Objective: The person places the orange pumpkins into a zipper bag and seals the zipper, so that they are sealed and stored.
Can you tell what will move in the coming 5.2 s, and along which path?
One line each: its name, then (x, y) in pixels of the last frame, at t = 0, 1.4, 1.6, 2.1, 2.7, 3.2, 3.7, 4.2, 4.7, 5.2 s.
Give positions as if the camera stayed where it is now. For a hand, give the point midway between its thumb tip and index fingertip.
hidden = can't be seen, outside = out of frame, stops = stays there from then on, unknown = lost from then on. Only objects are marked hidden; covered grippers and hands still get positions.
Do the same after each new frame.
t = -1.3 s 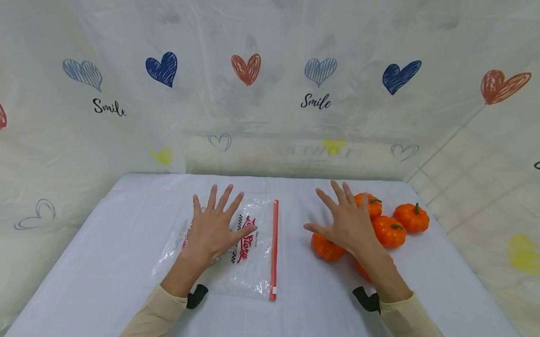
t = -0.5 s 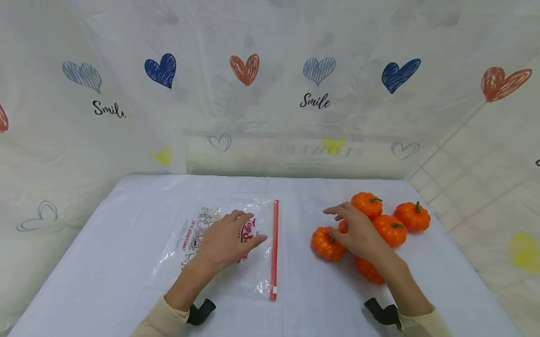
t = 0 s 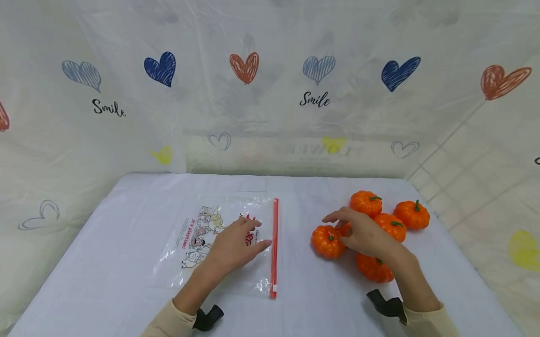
clear printed zipper bag with red zip: (220, 244) (221, 242) (221, 243) (216, 235) (214, 233) stops
small orange pumpkin: (327, 242) (322, 240) (317, 239) (307, 232) (300, 225) (299, 226) (298, 225) (295, 222) (285, 215) (283, 221)
left hand: (272, 236) (282, 252) (280, 249) (270, 238) (265, 234) (266, 235) (267, 235) (265, 234) stops
right hand: (340, 231) (332, 240) (327, 239) (315, 231) (310, 223) (308, 224) (309, 223) (306, 219) (296, 213) (293, 217)

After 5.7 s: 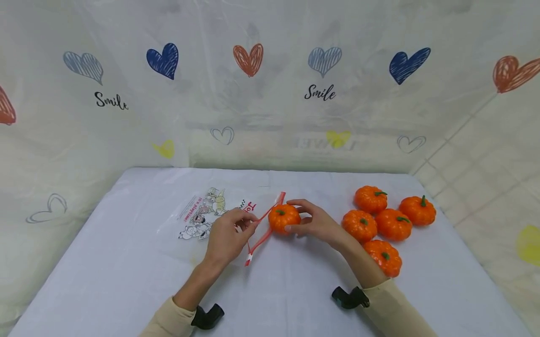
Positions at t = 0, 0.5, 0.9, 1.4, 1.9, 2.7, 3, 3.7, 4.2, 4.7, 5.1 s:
small orange pumpkin: (284, 219) (279, 219) (279, 217) (278, 217) (278, 215) (271, 210) (269, 209) (264, 206) stops
right hand: (293, 216) (291, 215) (290, 213) (290, 214) (290, 212) (286, 210) (285, 209) (283, 209) (292, 206) (312, 202) (334, 199)

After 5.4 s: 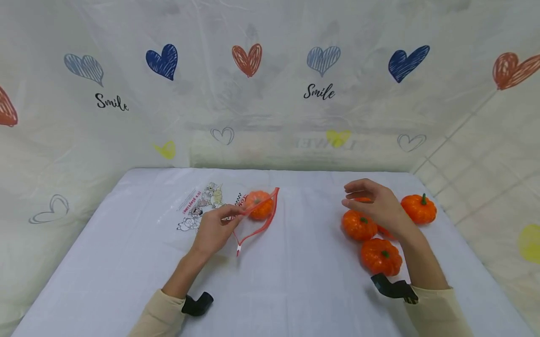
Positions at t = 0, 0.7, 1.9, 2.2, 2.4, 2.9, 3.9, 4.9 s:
small orange pumpkin: (359, 225) (359, 225) (336, 223) (332, 223) (329, 222) (318, 217) (289, 219) (258, 227)
left hand: (251, 217) (244, 215) (243, 206) (243, 206) stops
right hand: (352, 196) (366, 211) (344, 222) (339, 221) (337, 220) (329, 215) (302, 218) (273, 226)

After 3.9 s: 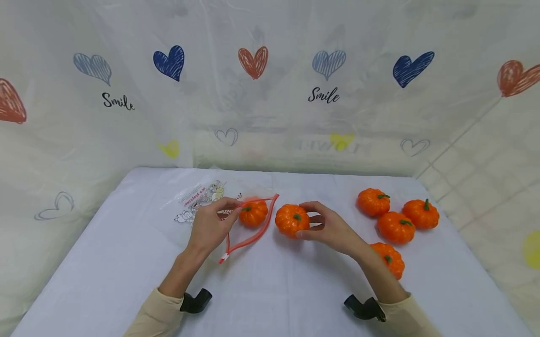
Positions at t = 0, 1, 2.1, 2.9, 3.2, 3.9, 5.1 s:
small orange pumpkin: (292, 221) (262, 229) (249, 236) (247, 239) (245, 238) stops
right hand: (305, 220) (276, 228) (263, 235) (259, 236) (260, 237) (255, 236) (332, 221)

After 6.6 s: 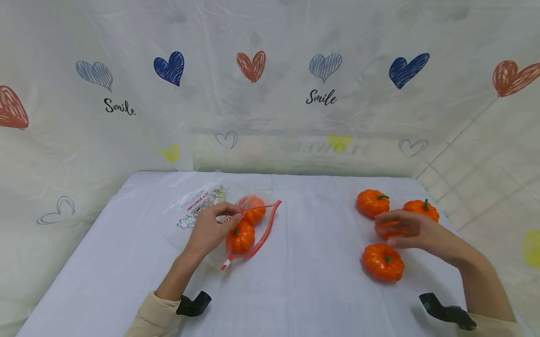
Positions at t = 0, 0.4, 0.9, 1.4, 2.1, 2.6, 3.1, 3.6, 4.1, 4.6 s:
small orange pumpkin: (383, 262) (383, 262) (382, 263) (377, 264) (362, 255) (348, 237) (333, 230) (314, 225) (299, 222) (286, 224)
right hand: (391, 231) (396, 240) (398, 252) (391, 260) (375, 252) (362, 235) (344, 228) (327, 224) (311, 222) (298, 224)

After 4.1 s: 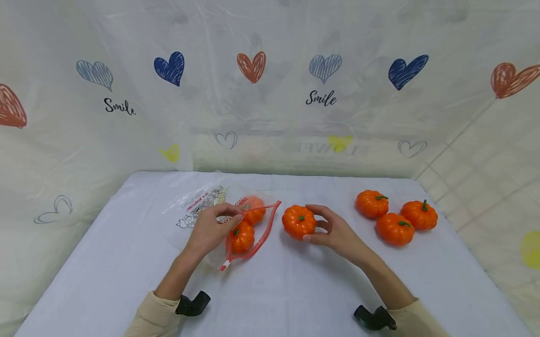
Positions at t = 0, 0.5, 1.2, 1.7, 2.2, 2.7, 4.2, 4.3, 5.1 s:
small orange pumpkin: (240, 238) (240, 238) (240, 238) (240, 238) (234, 235) (227, 232) hidden hidden hidden
small orange pumpkin: (299, 222) (286, 224) (268, 240) (262, 242) (256, 241) (253, 239) (235, 241) stops
right hand: (311, 222) (297, 224) (280, 238) (274, 240) (270, 239) (266, 238) (254, 241) (252, 241) (271, 233)

